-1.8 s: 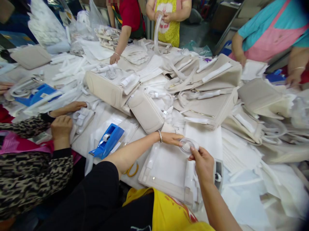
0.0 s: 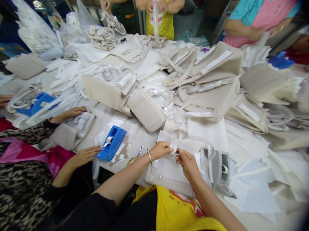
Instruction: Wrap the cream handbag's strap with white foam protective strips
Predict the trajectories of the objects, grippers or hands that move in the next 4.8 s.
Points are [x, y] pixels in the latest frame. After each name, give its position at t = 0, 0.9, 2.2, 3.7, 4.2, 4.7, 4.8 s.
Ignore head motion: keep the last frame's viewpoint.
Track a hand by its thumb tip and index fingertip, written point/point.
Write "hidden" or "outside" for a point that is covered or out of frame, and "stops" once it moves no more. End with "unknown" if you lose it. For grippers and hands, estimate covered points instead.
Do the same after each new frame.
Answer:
foam-wrapped strap bundle: [173, 146] [172, 151] [164, 157] [172, 155] stops
left hand: [173, 150]/[167, 153] [170, 154]/[171, 155] [167, 162]/[163, 155] [175, 158]/[172, 154] stops
right hand: [178, 151]/[174, 153] [173, 153]/[173, 158] [171, 155]/[171, 159] [187, 167]/[184, 165] [219, 190]/[215, 182] [211, 192]/[206, 186] [206, 190]/[204, 186]

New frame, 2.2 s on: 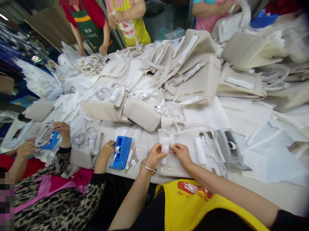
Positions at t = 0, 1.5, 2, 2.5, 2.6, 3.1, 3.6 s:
foam-wrapped strap bundle: [165, 150] [173, 146] stops
left hand: [167, 153]/[164, 148] [176, 148]/[173, 145] stops
right hand: [172, 146]/[173, 150] [188, 153]/[186, 152] [231, 168]/[227, 161] [223, 171]/[218, 167] [219, 170]/[216, 168] [218, 167]/[214, 165] [217, 168]/[214, 167]

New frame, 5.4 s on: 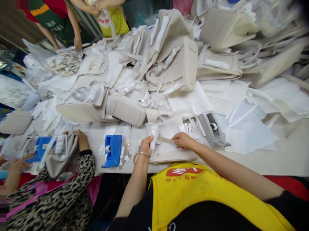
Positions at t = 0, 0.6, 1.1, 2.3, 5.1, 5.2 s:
foam-wrapped strap bundle: [154, 136] [153, 136] [154, 135] [155, 135] [160, 139] [157, 141]
small paper strip: [166, 140] [162, 136] [158, 134] [154, 137] hidden hidden
left hand: [153, 137]/[154, 137] [154, 136]/[154, 136] [154, 136]/[154, 136] [155, 138]/[157, 137] [159, 146]/[159, 146] [157, 145]/[159, 145]
right hand: [176, 144]/[171, 142] [170, 139]/[166, 138] [163, 137]/[160, 137] [155, 137]/[157, 141] unknown

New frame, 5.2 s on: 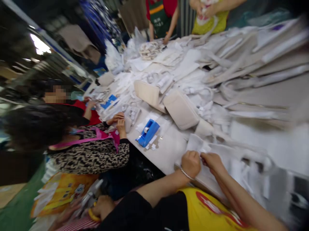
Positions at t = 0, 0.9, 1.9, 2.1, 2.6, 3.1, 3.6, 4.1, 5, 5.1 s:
left hand: [200, 160]/[201, 161] [200, 154]/[201, 154] [207, 156]/[204, 154] [207, 156]/[204, 154] [205, 155]/[203, 153] [205, 156]/[202, 155] [204, 156]/[202, 155] [204, 157]/[202, 155] [203, 153]/[200, 155] [200, 151]/[200, 154]
right hand: [201, 155]/[204, 159] [204, 156]/[205, 159] outside outside outside outside/[282, 225] [206, 155]/[207, 159] [205, 157]/[207, 160] [207, 158]/[207, 156] [206, 156]/[206, 154]

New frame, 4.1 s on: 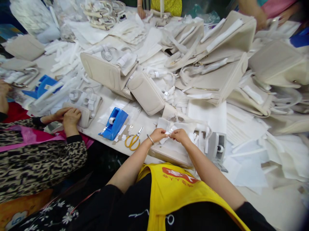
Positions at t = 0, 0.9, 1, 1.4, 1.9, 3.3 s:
cream handbag: [177, 144] [177, 144] [177, 144] [177, 144] [177, 144] [186, 145]
left hand: [168, 136]/[167, 135] [168, 133]/[166, 135] [166, 132]/[165, 135] [165, 131]/[164, 134] [166, 133]/[167, 132] [191, 123]/[193, 120]
right hand: [169, 136]/[171, 138] [171, 136]/[171, 135] [170, 135]/[170, 133] [174, 133]/[173, 131] [166, 133]/[166, 138] [224, 141]/[217, 143]

